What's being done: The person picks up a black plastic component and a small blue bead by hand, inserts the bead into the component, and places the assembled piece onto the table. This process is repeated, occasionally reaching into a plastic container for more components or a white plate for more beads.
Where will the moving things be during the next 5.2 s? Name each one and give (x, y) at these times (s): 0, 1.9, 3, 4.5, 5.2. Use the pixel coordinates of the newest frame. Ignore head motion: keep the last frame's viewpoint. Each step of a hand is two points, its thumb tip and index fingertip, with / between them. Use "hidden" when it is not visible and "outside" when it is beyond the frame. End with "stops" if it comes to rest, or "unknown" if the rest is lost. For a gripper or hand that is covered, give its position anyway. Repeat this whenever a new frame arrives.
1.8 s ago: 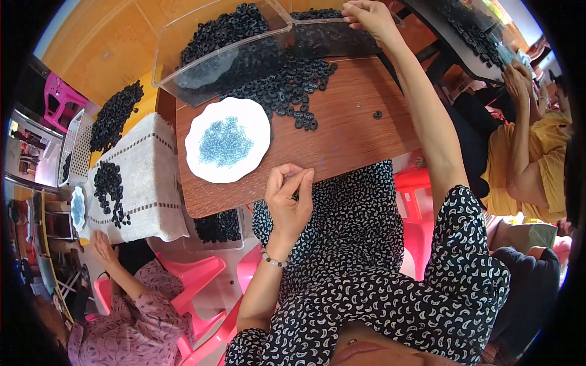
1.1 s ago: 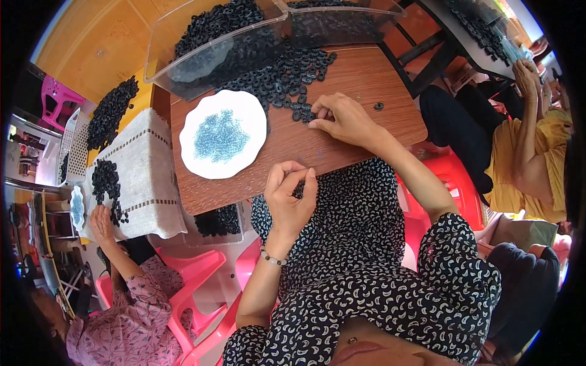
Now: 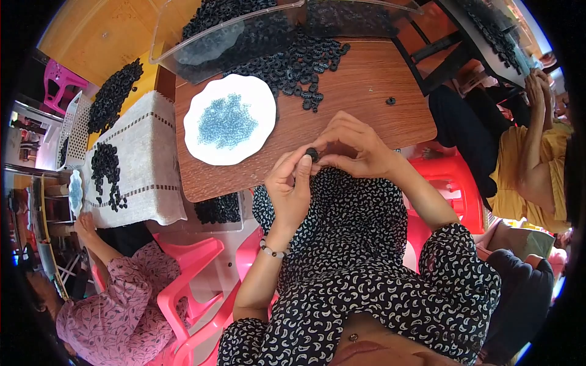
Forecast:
black oval plastic component: (312, 155) (295, 149) (302, 151) (318, 158) (319, 158)
left hand: (309, 157)/(310, 143) (299, 150)/(295, 135) (307, 156)/(300, 136) (325, 163)/(319, 147) (326, 164)/(320, 148)
right hand: (324, 164)/(318, 145) (259, 106)/(258, 98) (315, 135)/(315, 135) (318, 114)/(322, 107) (313, 115)/(319, 107)

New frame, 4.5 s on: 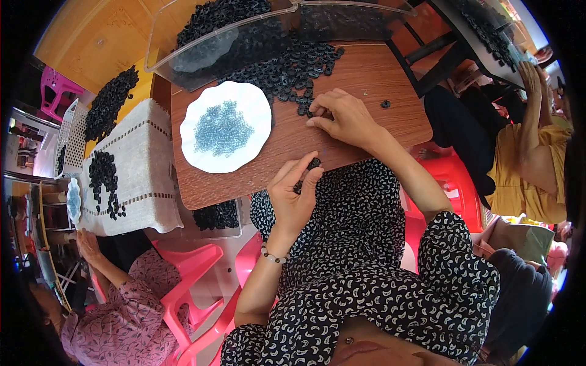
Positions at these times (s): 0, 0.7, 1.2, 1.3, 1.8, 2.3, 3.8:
black oval plastic component: (314, 164) (316, 163) (310, 165) (309, 164) (311, 165) (316, 168) (322, 175)
small black plastic insert: hidden hidden (323, 141) (323, 147) (317, 159) (321, 166) (327, 173)
left hand: (321, 168)/(315, 153) (322, 169)/(316, 154) (314, 171)/(310, 155) (311, 170)/(307, 153) (315, 169)/(310, 152) (317, 171)/(314, 157) (326, 177)/(322, 166)
right hand: (313, 119)/(317, 112) (309, 120)/(314, 112) (326, 139)/(323, 136) (329, 146)/(325, 144) (326, 156)/(321, 156) (327, 164)/(329, 162) (333, 173)/(307, 176)

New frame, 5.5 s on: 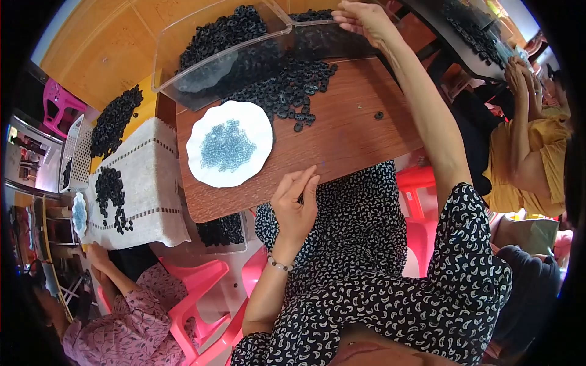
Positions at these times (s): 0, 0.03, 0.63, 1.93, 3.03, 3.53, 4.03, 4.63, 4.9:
black oval plastic component: hidden hidden (310, 118) (315, 177) (303, 168) (303, 168) (296, 167) (308, 173) (313, 175)
small bluish spring-like bead: hidden hidden hidden hidden hidden hidden (268, 139) (311, 168) hidden
small bunch of black plastic parts: (300, 199) (301, 199) (302, 199) (297, 201) (296, 196) (296, 196) (289, 197) (294, 200) (298, 201)
left hand: (316, 178)/(314, 166) (316, 178)/(315, 167) (313, 177)/(314, 172) (319, 183)/(312, 165) (309, 174)/(302, 162) (309, 174)/(303, 163) (302, 172)/(293, 160) (311, 177)/(305, 164) (314, 180)/(310, 167)
right hand: (343, 0)/(337, 8) (341, 4)/(334, 10) (316, 119)/(315, 112) (319, 173)/(313, 185) (252, 129)/(248, 126) (249, 125)/(250, 123) (273, 141)/(278, 142) (319, 169)/(321, 164) (324, 170)/(329, 167)

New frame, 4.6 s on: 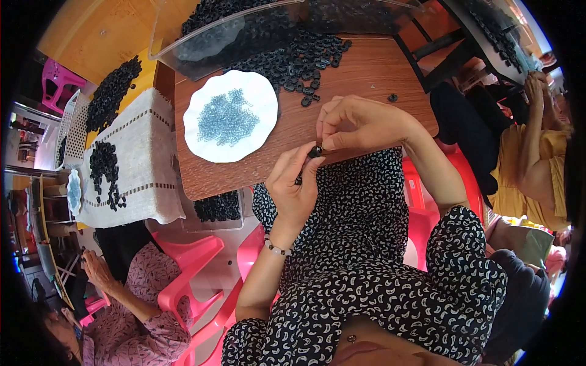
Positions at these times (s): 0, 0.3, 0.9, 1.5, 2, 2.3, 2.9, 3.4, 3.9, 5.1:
black oval plastic component: (315, 152) (320, 155) (320, 155) (317, 152) (315, 153) (319, 155) (322, 157) stops
small black plastic insert: hidden hidden hidden (315, 97) (320, 140) (323, 151) (326, 153) (324, 154) hidden (327, 159)
left hand: (318, 157)/(313, 142) (321, 160)/(318, 145) (325, 158)/(321, 141) (323, 157)/(317, 141) (318, 158)/(316, 142) (318, 159)/(319, 143) (325, 161)/(324, 145) stops
right hand: (328, 148)/(330, 143) (333, 150)/(339, 147) (321, 149)/(324, 143) (320, 101)/(323, 94) (326, 134)/(325, 137) (329, 152)/(329, 151) (333, 153)/(336, 152) (331, 156)/(333, 153) (329, 166)/(342, 159) (336, 158)/(339, 157)

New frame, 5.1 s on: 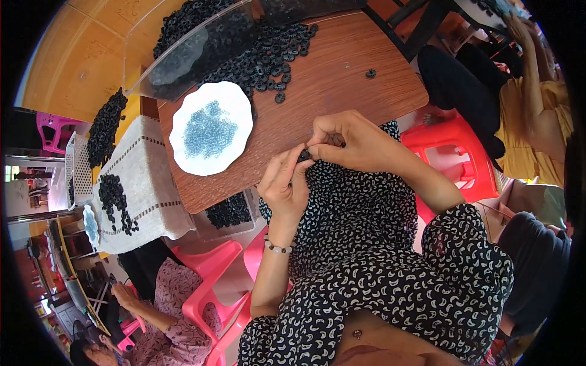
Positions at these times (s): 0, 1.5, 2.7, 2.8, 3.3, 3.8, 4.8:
black oval plastic component: (304, 156) (317, 159) (314, 162) (315, 160) (306, 156) hidden hidden
small black plastic insert: (308, 153) (322, 155) hidden hidden (304, 148) hidden hidden
left hand: (303, 157)/(300, 142) (320, 162)/(312, 148) (320, 165)/(311, 152) (320, 165)/(310, 152) (315, 164)/(297, 148) (305, 154)/(300, 146) (310, 154)/(308, 149)
right hand: (315, 151)/(320, 149) (324, 143)/(299, 152) (321, 147)/(302, 168) (321, 144)/(302, 166) (311, 148)/(311, 158) (297, 51)/(305, 58) (292, 79)/(288, 72)

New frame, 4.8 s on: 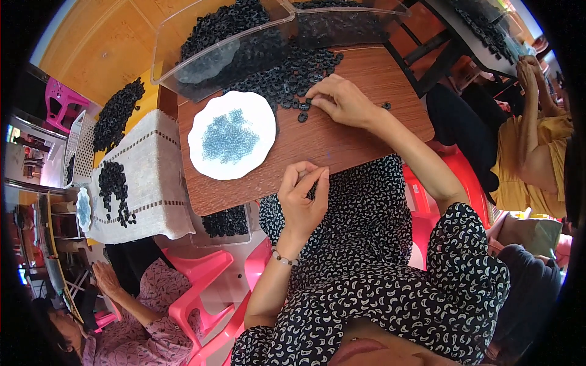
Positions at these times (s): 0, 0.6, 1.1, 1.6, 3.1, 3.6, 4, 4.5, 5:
left hand: (325, 173)/(323, 168) (326, 174)/(324, 169) (326, 173)/(323, 168) (328, 174)/(325, 169) (332, 176)/(330, 171) (334, 177)/(332, 172) stops
right hand: (314, 101)/(311, 95) (310, 108)/(303, 100) (312, 114)/(308, 105) (312, 96)/(303, 89) (290, 112)/(314, 67) (281, 30)/(284, 26) (264, 35)/(268, 37) (261, 49)/(266, 41) (256, 49)/(255, 51)

